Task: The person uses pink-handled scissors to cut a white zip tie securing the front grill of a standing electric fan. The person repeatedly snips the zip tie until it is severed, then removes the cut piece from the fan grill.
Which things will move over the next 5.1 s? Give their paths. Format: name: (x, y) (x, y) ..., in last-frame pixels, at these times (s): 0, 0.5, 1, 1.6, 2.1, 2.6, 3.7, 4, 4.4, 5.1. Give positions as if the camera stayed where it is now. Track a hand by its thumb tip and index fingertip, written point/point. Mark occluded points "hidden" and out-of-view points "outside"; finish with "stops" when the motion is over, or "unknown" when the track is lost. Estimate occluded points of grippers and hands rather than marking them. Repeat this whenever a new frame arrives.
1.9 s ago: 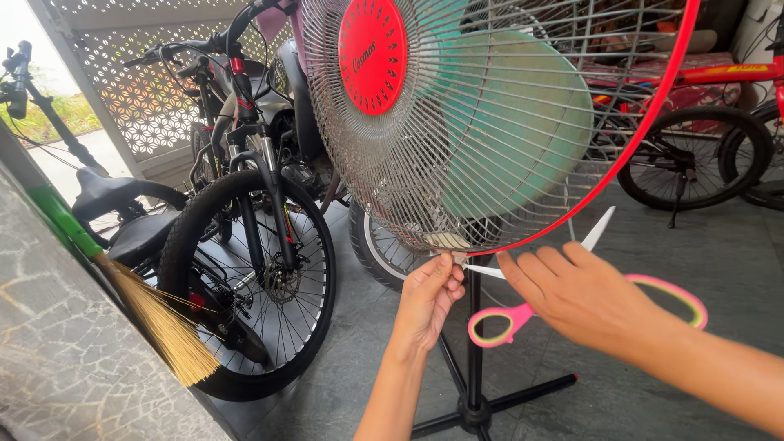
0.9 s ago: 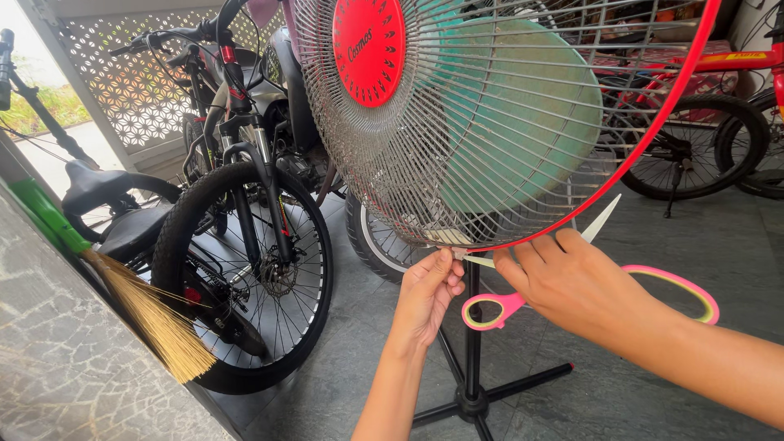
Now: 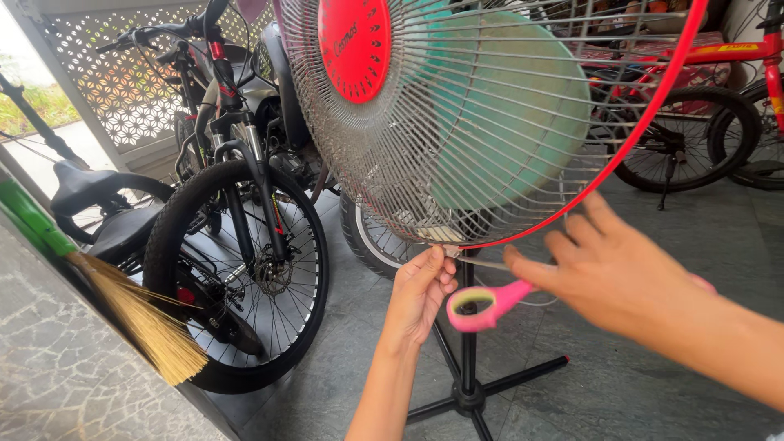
pink-handled scissors: (551, 279) (549, 275) (553, 272) (553, 271) (547, 274) (527, 296) (544, 281) (537, 293) (528, 297) (535, 285)
right hand: (560, 276)/(514, 246) (552, 273)/(529, 252) (555, 269)/(530, 247) (553, 269)/(529, 245) (546, 274)/(541, 258) (504, 303)/(514, 299) (553, 273)/(534, 248) (557, 287)/(540, 257) (532, 289)/(526, 269) (517, 299)/(504, 280)

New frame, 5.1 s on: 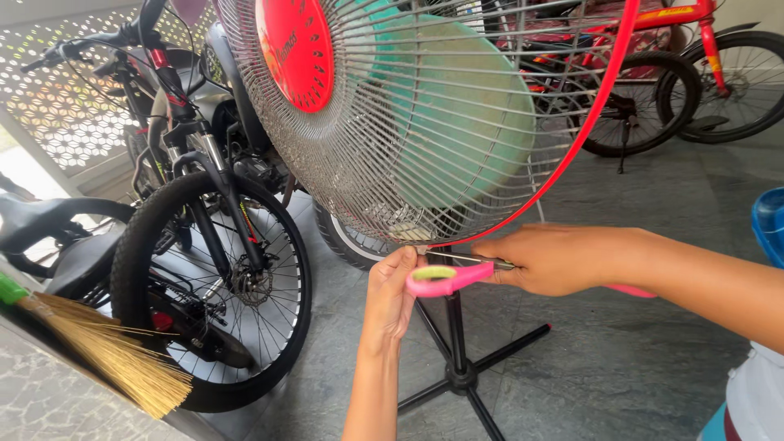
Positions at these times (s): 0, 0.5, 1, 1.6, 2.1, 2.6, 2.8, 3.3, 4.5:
standing fan with red rim and green blades: (419, 100) (405, 97) (403, 97) (413, 105) (409, 102) (414, 104) (413, 104) (417, 103) (417, 109)
right hand: (493, 282)/(479, 264) (497, 290)/(495, 276) (505, 249)/(503, 242) (480, 280)/(484, 280) (516, 273)/(504, 257) (518, 244)/(520, 239) (516, 246)/(521, 243) (517, 244)/(524, 241) (507, 244)/(498, 229)

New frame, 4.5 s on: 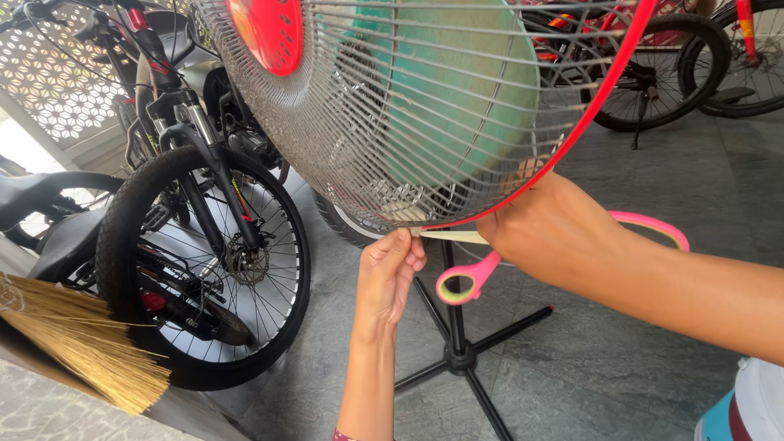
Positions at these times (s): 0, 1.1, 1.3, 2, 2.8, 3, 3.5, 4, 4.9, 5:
pink-handled scissors: (514, 243) (491, 280) (509, 280) (517, 252) (510, 251) (503, 247) (498, 250) (488, 273) (510, 251) (510, 251)
standing fan with red rim and green blades: (414, 77) (416, 68) (431, 70) (430, 73) (400, 77) (394, 79) (396, 84) (393, 68) (402, 74) (404, 72)
right hand: (511, 231)/(501, 214) (454, 290)/(480, 307) (480, 292)/(485, 291) (524, 239)/(524, 239) (514, 247)/(524, 245) (512, 245)/(523, 245) (505, 255)/(511, 250) (464, 289)/(499, 297) (524, 235)/(535, 235) (527, 236)/(538, 238)

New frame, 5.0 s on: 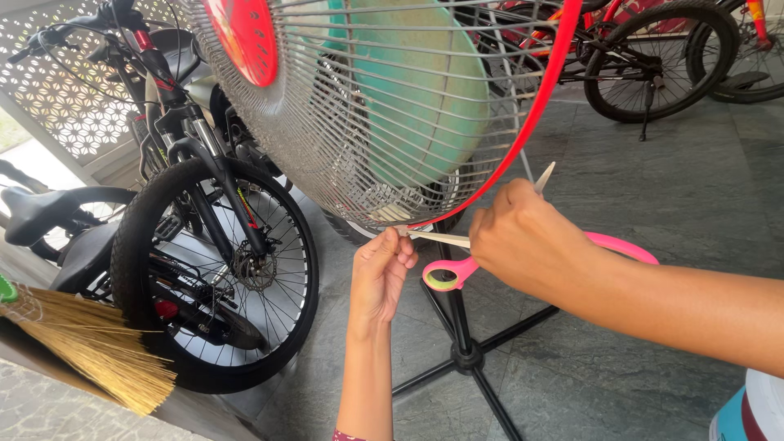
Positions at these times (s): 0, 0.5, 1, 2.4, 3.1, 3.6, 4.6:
pink-handled scissors: (495, 249) (498, 249) (495, 247) (471, 280) (501, 256) (499, 257) (477, 270)
right hand: (511, 234)/(521, 235) (511, 232)/(521, 237) (511, 231)/(521, 233) (447, 303)/(488, 308) (512, 249)/(523, 249) (522, 230)/(524, 231) (461, 300)/(498, 295)

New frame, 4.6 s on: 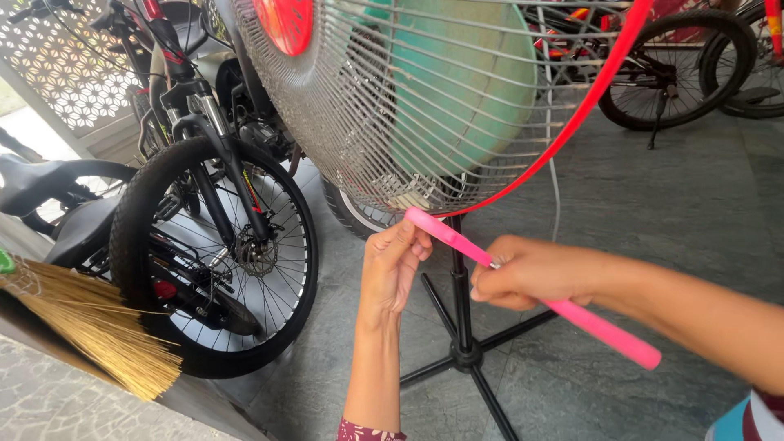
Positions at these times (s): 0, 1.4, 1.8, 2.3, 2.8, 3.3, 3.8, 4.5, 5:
pink-handled scissors: (497, 266) (524, 247) (522, 248) (522, 246) (522, 250) (510, 260) (489, 290) (524, 250) (516, 246)
standing fan with red rim and green blades: (428, 65) (429, 68) (430, 69) (437, 72) (444, 71) (443, 72) (442, 70) (443, 72) (430, 71)
right hand: (479, 295)/(518, 292) (544, 231)/(554, 235) (542, 232)/(553, 235) (527, 224)/(549, 221) (538, 256)/(541, 251) (500, 279)/(517, 272) (459, 309)/(490, 312) (543, 247)/(550, 250) (532, 249)/(537, 249)

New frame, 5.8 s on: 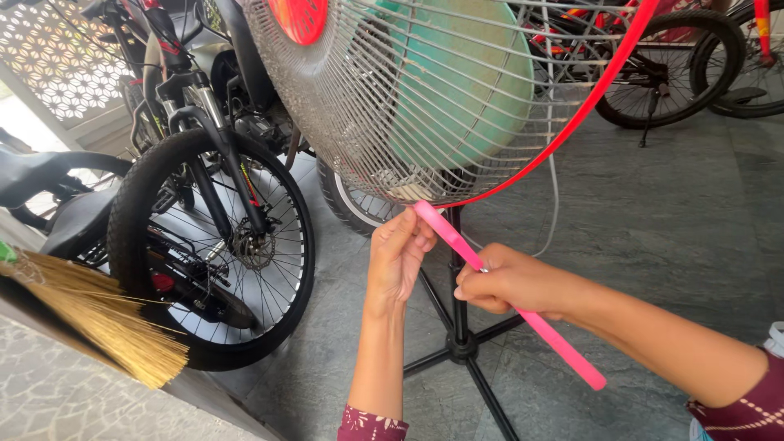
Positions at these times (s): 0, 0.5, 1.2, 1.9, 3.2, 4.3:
pink-handled scissors: (485, 272) (514, 245) (514, 235) (498, 239) (499, 245) (516, 233)
right hand: (460, 293)/(500, 296) (503, 247)/(494, 230) (512, 227)/(482, 188) (488, 242)/(484, 230) (492, 242)/(479, 225) (510, 217)/(509, 212)

